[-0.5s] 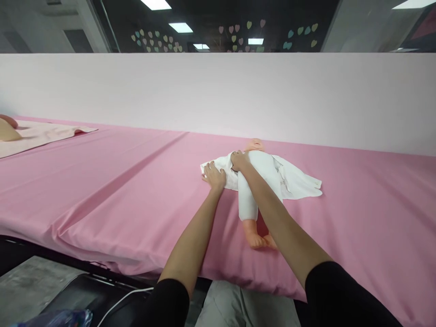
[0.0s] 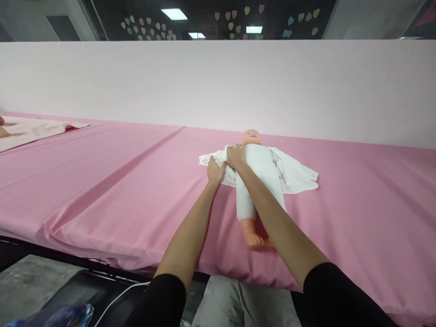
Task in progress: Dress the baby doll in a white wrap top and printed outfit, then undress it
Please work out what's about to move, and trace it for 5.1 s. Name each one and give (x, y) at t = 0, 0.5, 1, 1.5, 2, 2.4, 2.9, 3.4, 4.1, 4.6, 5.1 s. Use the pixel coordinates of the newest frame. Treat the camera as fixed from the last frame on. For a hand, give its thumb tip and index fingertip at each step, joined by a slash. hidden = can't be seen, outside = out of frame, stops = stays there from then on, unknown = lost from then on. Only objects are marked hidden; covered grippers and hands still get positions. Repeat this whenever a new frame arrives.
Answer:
left hand: (225, 162)/(213, 156) (219, 158)/(217, 162) (222, 157)/(219, 157) (220, 163)/(212, 157) (215, 165)/(206, 155) (211, 169)/(206, 155) stops
right hand: (228, 159)/(229, 150) (229, 159)/(226, 153) (223, 158)/(223, 155) (223, 156)/(221, 154) stops

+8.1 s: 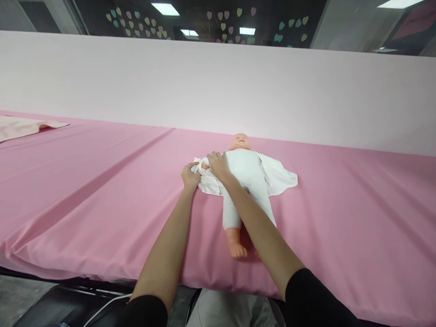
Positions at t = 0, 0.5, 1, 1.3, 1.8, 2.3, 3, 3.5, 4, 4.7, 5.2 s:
baby doll with white cloth body: (245, 171) (245, 171) (245, 170) (244, 171) (239, 178) (240, 171) stops
left hand: (195, 175)/(198, 164) (195, 174)/(198, 164) (194, 173)/(196, 165) (202, 172)/(203, 167) (213, 171)/(215, 170) (235, 173)/(231, 170) (236, 176)/(232, 170) (238, 178)/(236, 171) stops
right hand: (213, 163)/(209, 159) (214, 163)/(208, 157) (215, 160)/(210, 152) (209, 161)/(209, 154) (229, 161)/(228, 155) (247, 159)/(249, 155) (247, 159)/(249, 156) (251, 159)/(253, 157) (256, 159)/(256, 165) stops

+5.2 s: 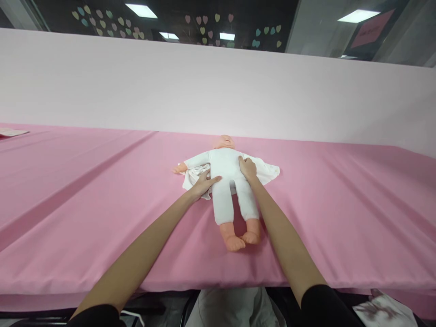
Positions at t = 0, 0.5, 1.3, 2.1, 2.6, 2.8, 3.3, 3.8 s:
left hand: (223, 177)/(219, 169) (223, 177)/(218, 169) (223, 177)/(218, 169) (223, 175)/(220, 172) (230, 160)/(220, 164) (231, 161)/(220, 162) (231, 159)/(218, 156) (228, 155)/(218, 148)
right hand: (241, 156)/(242, 163) (241, 156)/(242, 163) (240, 157)/(242, 163) (243, 157)/(241, 161) (247, 163)/(240, 157) (247, 160)/(243, 159) stops

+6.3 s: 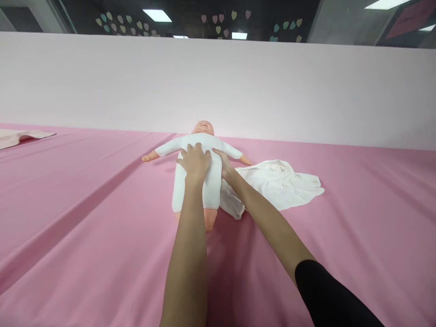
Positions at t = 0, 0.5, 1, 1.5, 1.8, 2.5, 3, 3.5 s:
white wrap top: (276, 185) (276, 185) (276, 185) (268, 190) (268, 191) (288, 193) hidden hidden
left hand: (208, 151)/(204, 147) (204, 157)/(202, 152) (213, 165)/(211, 157) (256, 175)/(252, 165) (250, 179)/(244, 170) (298, 155)/(289, 161) unknown

